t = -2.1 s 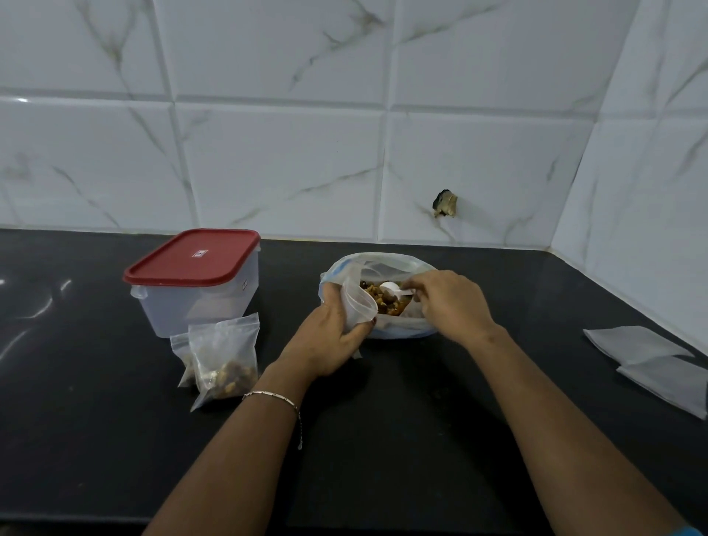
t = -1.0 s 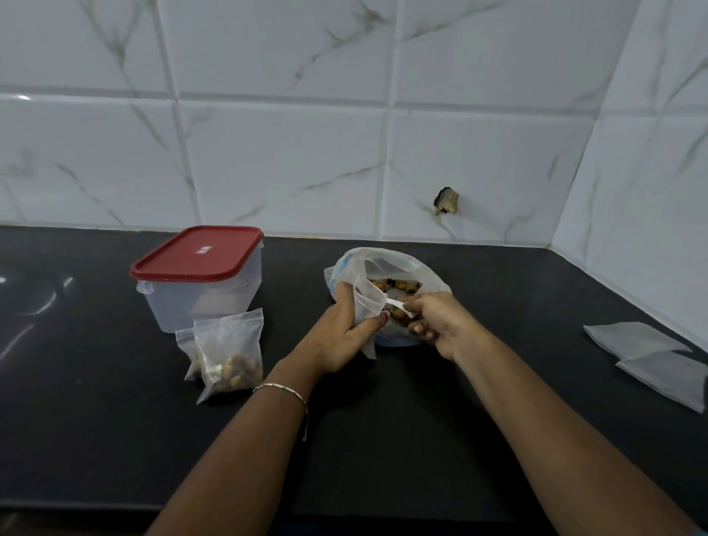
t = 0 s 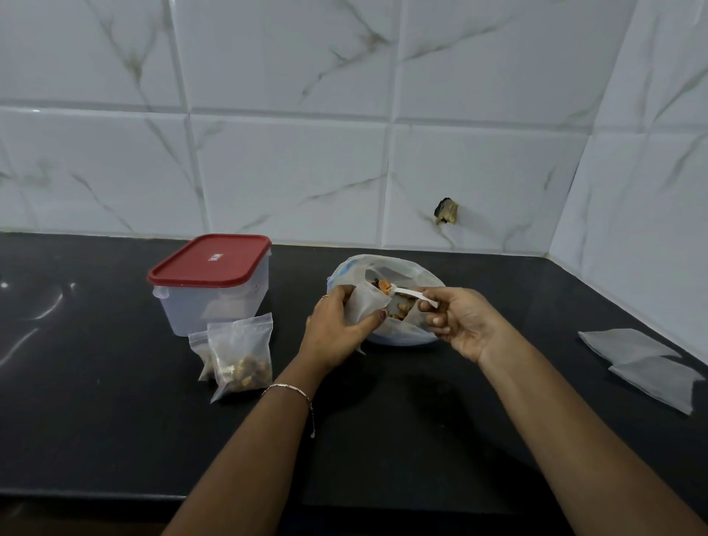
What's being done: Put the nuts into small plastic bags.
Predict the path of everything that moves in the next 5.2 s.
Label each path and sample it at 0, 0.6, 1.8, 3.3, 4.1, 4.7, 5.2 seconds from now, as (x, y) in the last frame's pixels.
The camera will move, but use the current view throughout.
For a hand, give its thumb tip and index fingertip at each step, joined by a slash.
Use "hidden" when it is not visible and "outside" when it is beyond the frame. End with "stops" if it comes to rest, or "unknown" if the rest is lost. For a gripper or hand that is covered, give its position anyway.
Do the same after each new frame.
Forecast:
white plastic spoon: (407, 292) (381, 283) (412, 298) (404, 313) (401, 319) (403, 310) (408, 296)
small clear zip bag: (365, 306) (361, 298) (351, 309) (358, 311) (367, 319) (369, 314) (364, 313)
left hand: (387, 312)/(360, 289) (381, 300)/(359, 280) (368, 306)/(349, 303) (370, 303)/(366, 306) (380, 314)/(376, 304) (382, 315)/(373, 299) (380, 321)/(356, 300)
right hand: (424, 296)/(408, 294) (404, 280)/(384, 273) (433, 305)/(417, 289) (419, 311)/(405, 303) (412, 320)/(402, 318) (415, 314)/(399, 313) (426, 304)/(411, 298)

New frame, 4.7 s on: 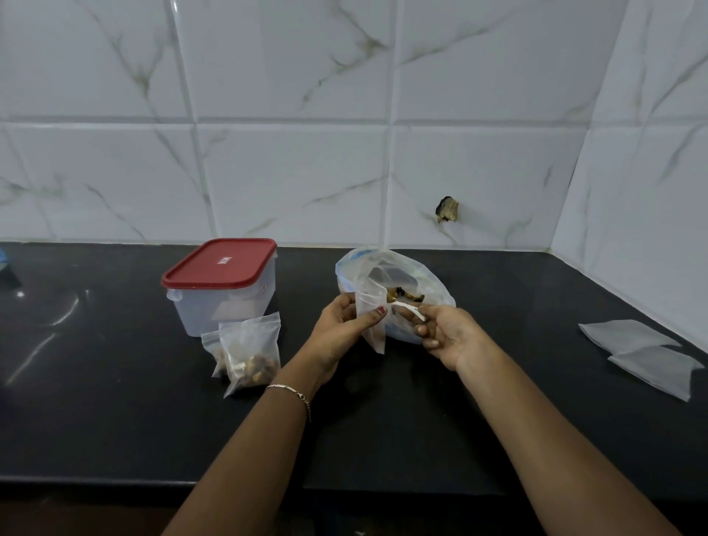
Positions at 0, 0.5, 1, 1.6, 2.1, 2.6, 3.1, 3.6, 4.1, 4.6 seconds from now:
white plastic spoon: (405, 306) (410, 293) (401, 284) (382, 289) (385, 292) (395, 278) (431, 310) (428, 314) hidden hidden
small clear zip bag: (372, 311) (368, 310) (369, 308) (366, 307) (365, 308) (363, 310) (350, 319) (373, 331) (367, 326) (367, 334)
left hand: (384, 311)/(376, 297) (383, 317)/(360, 298) (388, 312)/(365, 299) (388, 308)/(366, 297) (387, 309)/(364, 297) (387, 309)/(363, 297) (369, 327)/(354, 310) (389, 346)/(365, 327) (387, 350)/(368, 325) (382, 346)/(373, 323)
right hand: (417, 311)/(402, 309) (428, 300)/(413, 295) (424, 287)/(406, 284) (396, 281)/(391, 276) (411, 287)/(396, 280) (420, 279)/(408, 275) (455, 316)/(456, 316) (411, 308)/(414, 316) (390, 304)/(388, 305) (387, 308)/(387, 310)

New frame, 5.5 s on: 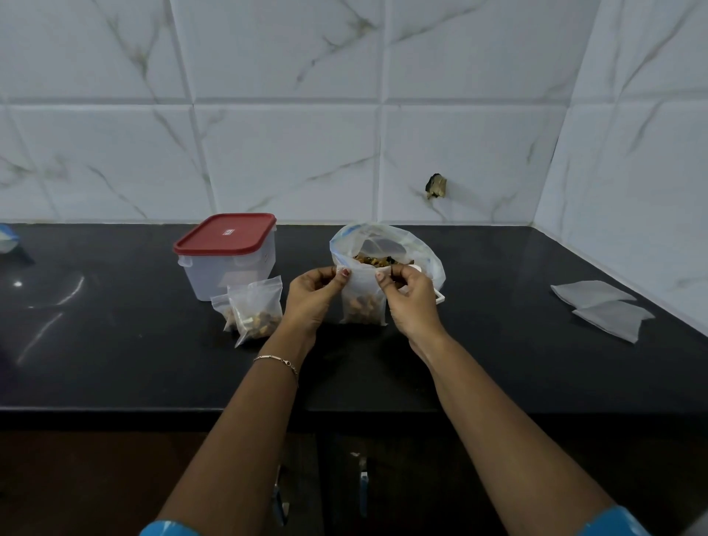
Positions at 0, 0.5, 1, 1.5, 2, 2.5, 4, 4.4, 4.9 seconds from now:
small clear zip bag: (363, 295) (361, 298) (362, 300) (361, 298) (223, 312) (219, 313) hidden (213, 318) (213, 318)
small clear zip bag: (615, 318) (615, 318) (615, 318) (615, 318) (615, 318) hidden (610, 316) (595, 306) (478, 314)
left hand: (349, 271)/(350, 273) (357, 277)/(361, 279) (361, 278)/(362, 278) (354, 278)/(357, 279) (200, 286)/(208, 293) (202, 284)/(194, 285) (535, 312)/(535, 305) (569, 302)/(560, 313) (461, 274)/(461, 295)
right hand: (377, 269)/(374, 272) (369, 274)/(368, 275) (365, 277)/(365, 277) (372, 278)/(376, 280) (244, 290)/(252, 297) (246, 289)/(247, 293) (622, 322)/(616, 325) (614, 287)/(615, 293) (473, 293)/(473, 299)

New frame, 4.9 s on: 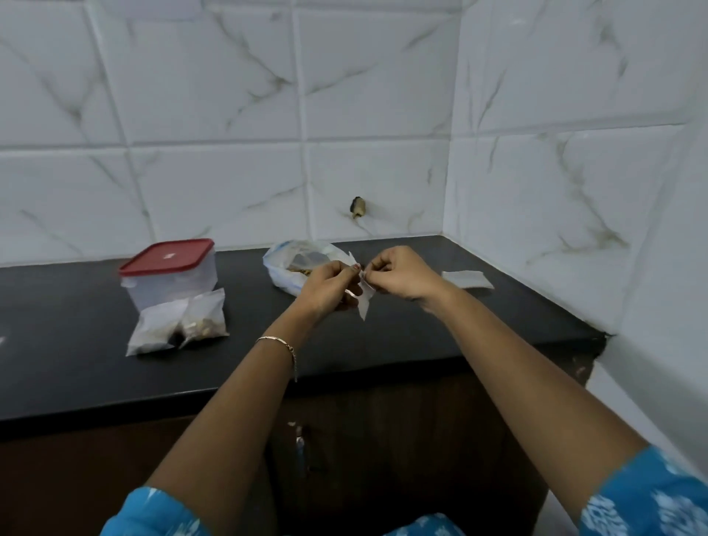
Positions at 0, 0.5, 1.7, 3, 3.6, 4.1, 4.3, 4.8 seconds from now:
white plastic spoon: hidden hidden hidden (333, 262) (301, 263) (309, 271) (312, 262) (327, 271)
small clear zip bag: (364, 290) (281, 303) (275, 284) (260, 273) (272, 255) stops
left hand: (355, 265)/(358, 281) (289, 283)/(285, 298) (316, 292)/(292, 263) (279, 277)/(264, 271) (285, 267)/(276, 259) (282, 271)/(278, 273) stops
right hand: (365, 278)/(365, 283) (301, 287)/(298, 286) (285, 292)/(296, 282) (341, 272)/(345, 269) (316, 259)/(309, 264) (320, 263)/(311, 266) (321, 254)/(315, 257) (334, 263)/(326, 263)

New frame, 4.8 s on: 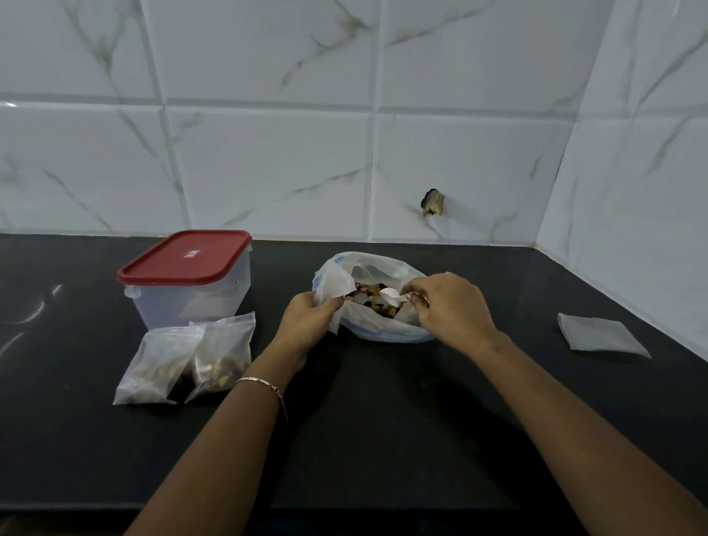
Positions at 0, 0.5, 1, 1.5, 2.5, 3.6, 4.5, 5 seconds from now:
white plastic spoon: (398, 297) (399, 305) (395, 308) (394, 317) (398, 302) (386, 278) (410, 246) (398, 245)
small clear zip bag: (332, 290) (327, 291) (332, 290) (338, 290) (337, 299) (347, 308) (387, 259) (382, 269)
left hand: (342, 295)/(332, 296) (339, 294)/(339, 295) (345, 294)/(344, 295) (353, 291)/(361, 288) (355, 300)/(335, 285) (371, 298)/(348, 286) (413, 264)/(390, 256) (397, 266)/(384, 266)
right hand: (411, 289)/(398, 286) (416, 299)/(402, 291) (414, 306)/(400, 298) (401, 321)/(391, 308) (410, 311)/(400, 308) (403, 285)/(391, 283) (431, 237)/(412, 238) (427, 235)/(405, 235)

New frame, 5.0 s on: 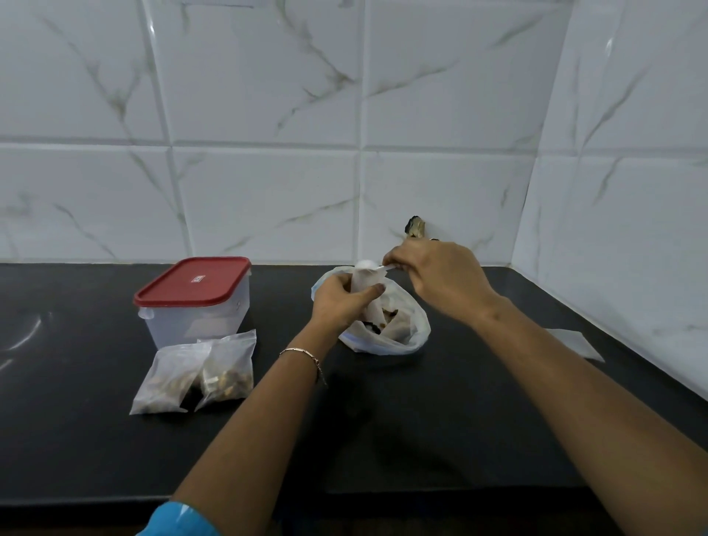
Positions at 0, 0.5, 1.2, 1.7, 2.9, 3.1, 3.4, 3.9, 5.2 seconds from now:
white plastic spoon: (379, 267) (383, 270) (373, 277) (366, 278) (349, 307) (355, 317) (378, 314) (372, 323) (370, 317)
small clear zip bag: (367, 288) (356, 293) (352, 300) (350, 302) (328, 330) (328, 332) (317, 334) (330, 333) (330, 337)
left hand: (380, 285)/(369, 286) (372, 294)/(355, 290) (373, 298)/(357, 295) (373, 299)/(357, 294) (347, 323)/(325, 312) (347, 324)/(326, 314) (333, 325)/(312, 319) (346, 326)/(339, 321) (347, 327)/(332, 313)
right hand: (403, 258)/(386, 259) (406, 262)/(389, 260) (395, 275)/(386, 272) (393, 293)/(383, 281) (368, 308)/(359, 309) (375, 316)/(360, 316) (389, 315)/(378, 309) (387, 323)/(372, 317) (383, 325)/(371, 324)

